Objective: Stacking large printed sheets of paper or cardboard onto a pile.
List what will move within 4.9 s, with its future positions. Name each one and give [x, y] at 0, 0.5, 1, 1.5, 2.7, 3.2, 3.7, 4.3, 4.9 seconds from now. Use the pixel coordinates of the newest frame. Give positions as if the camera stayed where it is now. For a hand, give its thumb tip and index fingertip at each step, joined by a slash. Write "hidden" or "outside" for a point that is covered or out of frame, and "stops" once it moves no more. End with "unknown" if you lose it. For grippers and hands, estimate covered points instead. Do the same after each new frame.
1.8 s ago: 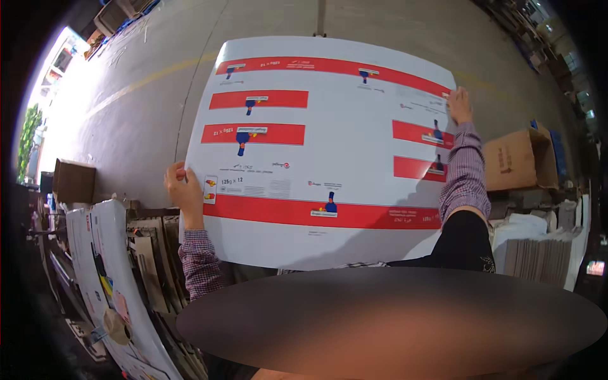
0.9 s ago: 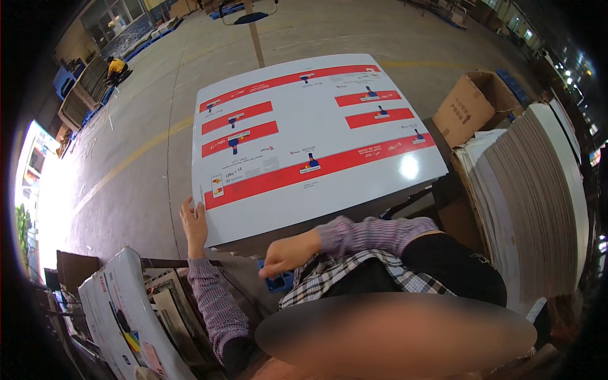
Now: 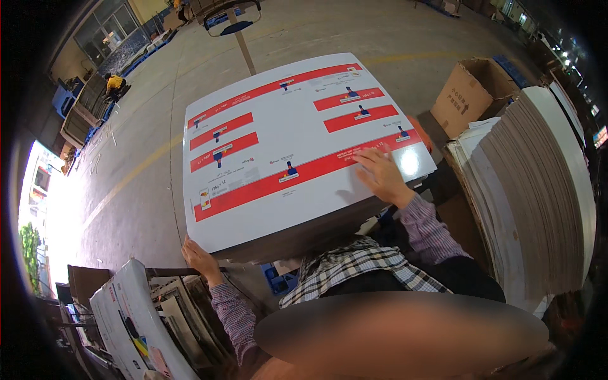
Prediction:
bundle of red-and-white printed sheets: [287, 137] [289, 136] [287, 136] [284, 136] [287, 145] [286, 144] [283, 137] [278, 137] [274, 149]
left hand: [190, 241]/[187, 236] [188, 242]/[189, 238] [189, 236]/[193, 241] [196, 234]/[191, 236] [192, 243]/[187, 245] [191, 239]/[187, 240] [193, 240]/[189, 240] [293, 223]/[285, 204] [269, 199]/[262, 200]
right hand: [359, 173]/[357, 159] [376, 170]/[376, 157] [429, 158]/[434, 162] [424, 156]/[436, 163] [422, 155]/[434, 157] [423, 149]/[437, 153] [433, 137]/[438, 144] [444, 88]/[437, 78] [395, 156]/[404, 144]

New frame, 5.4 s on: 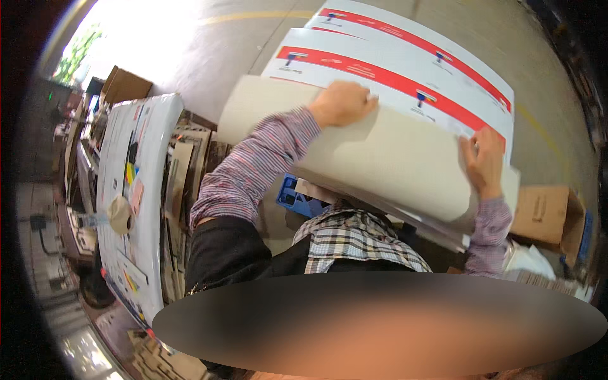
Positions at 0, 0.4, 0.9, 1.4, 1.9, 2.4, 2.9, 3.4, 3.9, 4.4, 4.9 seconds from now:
bundle of red-and-white printed sheets: [380, 133] [359, 118] [366, 141] [385, 160] [384, 159] [382, 131] [387, 113] [378, 124] [392, 166] [386, 157] [381, 151]
left hand: [375, 101]/[360, 100] [277, 86]/[263, 60] [198, 117]/[213, 124] [230, 155]/[230, 130] [263, 97]/[268, 102] [255, 119]/[257, 103] [251, 116]/[253, 110] outside [375, 91]/[360, 93] [346, 89]/[341, 86] [272, 76]/[267, 79]
right hand: [466, 139]/[475, 141] [456, 138]/[460, 123] [473, 193]/[479, 178] [484, 250]/[482, 241] [403, 272]/[401, 253] [462, 85]/[475, 53] [466, 41]/[463, 29] [420, 148]/[418, 111] [469, 139]/[476, 135] [470, 129]/[472, 132] [496, 143]/[497, 149]

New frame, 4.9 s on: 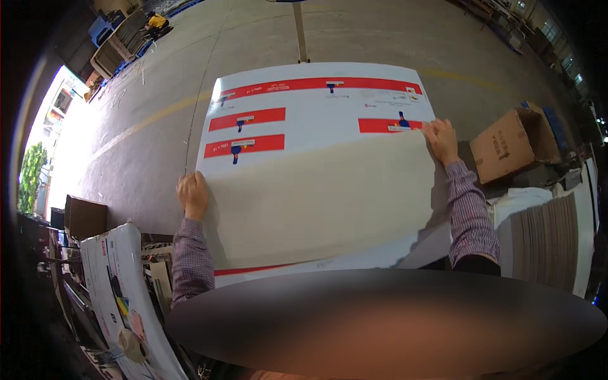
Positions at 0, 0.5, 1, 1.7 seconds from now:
bundle of red-and-white printed sheets: [323, 199] [334, 202] [319, 174] [325, 161]
left hand: [199, 176]/[197, 179] [177, 199]/[172, 214] [176, 155]/[172, 151] [173, 144]/[168, 143]
right hand: [427, 127]/[430, 131] [466, 146]/[474, 151] [447, 103]/[445, 116] [431, 93]/[435, 97]

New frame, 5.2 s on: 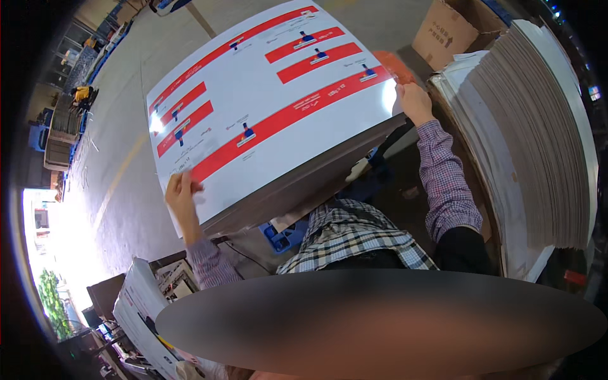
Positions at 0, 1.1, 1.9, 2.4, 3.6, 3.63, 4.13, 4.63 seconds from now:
bundle of red-and-white printed sheets: [257, 100] [242, 108] [232, 113] [234, 142] [249, 144] [254, 156] [256, 161] [278, 130]
left hand: [188, 173]/[192, 172] [199, 204]/[198, 202] [242, 184]/[234, 170] [193, 185]/[174, 184] [124, 222]/[126, 216] [121, 237]/[128, 231] [179, 263]/[180, 253] [174, 201]/[181, 201]
right hand: [400, 87]/[406, 91] [398, 85]/[416, 91] [397, 67]/[394, 56] [377, 80]/[376, 63] [316, 87]/[294, 60] [322, 95]/[295, 66] [413, 188]/[373, 189] [347, 151]/[335, 133]

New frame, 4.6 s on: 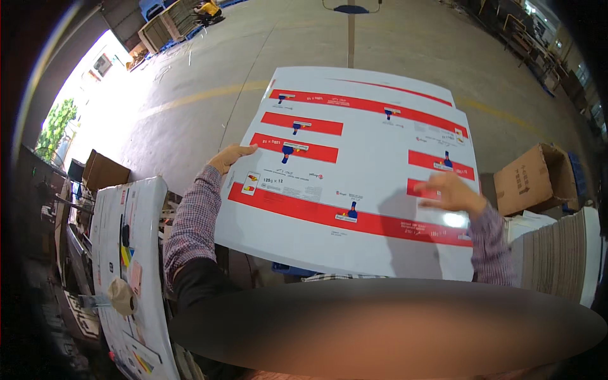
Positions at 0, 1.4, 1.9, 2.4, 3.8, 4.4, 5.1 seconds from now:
bundle of red-and-white printed sheets: [366, 166] [358, 191] [354, 195] [364, 189] [364, 174] [365, 177] [471, 249]
left hand: [257, 148]/[258, 154] [341, 134]/[332, 134] [337, 135]/[323, 146] [264, 129]/[258, 135] [238, 122]/[233, 126] [247, 110]/[243, 114] [334, 24]/[333, 21]
right hand: [422, 208]/[420, 191] [367, 241]/[378, 193] [412, 146]/[425, 162] [456, 152]/[464, 166] [493, 157]/[495, 172] [470, 129]/[476, 142] [534, 348]/[523, 342]

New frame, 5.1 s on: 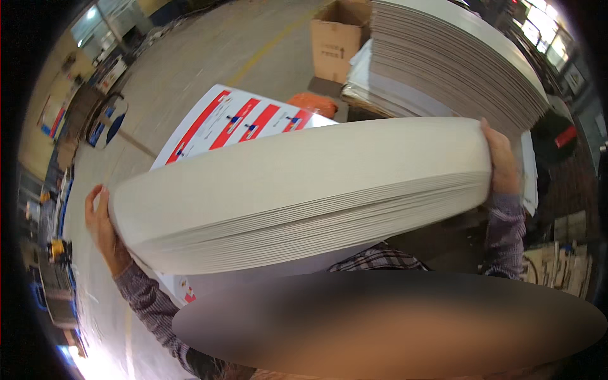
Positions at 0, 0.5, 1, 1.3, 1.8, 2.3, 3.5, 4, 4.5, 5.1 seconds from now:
bundle of red-and-white printed sheets: [309, 195] [403, 32] [449, 25] [441, 24] [453, 21] [441, 24] [396, 9] stops
bundle of red-and-white printed sheets: [223, 133] [223, 133] [223, 133] [223, 133] [223, 133] [223, 133] [210, 192] [204, 194] [197, 191] [198, 196]
left hand: [107, 188]/[106, 184] outside outside outside/[351, 1] outside/[344, 7] [347, 3]/[347, 5] [182, 259]/[181, 259] [198, 320]/[201, 324] [249, 251]/[232, 241] [219, 247]/[215, 243]

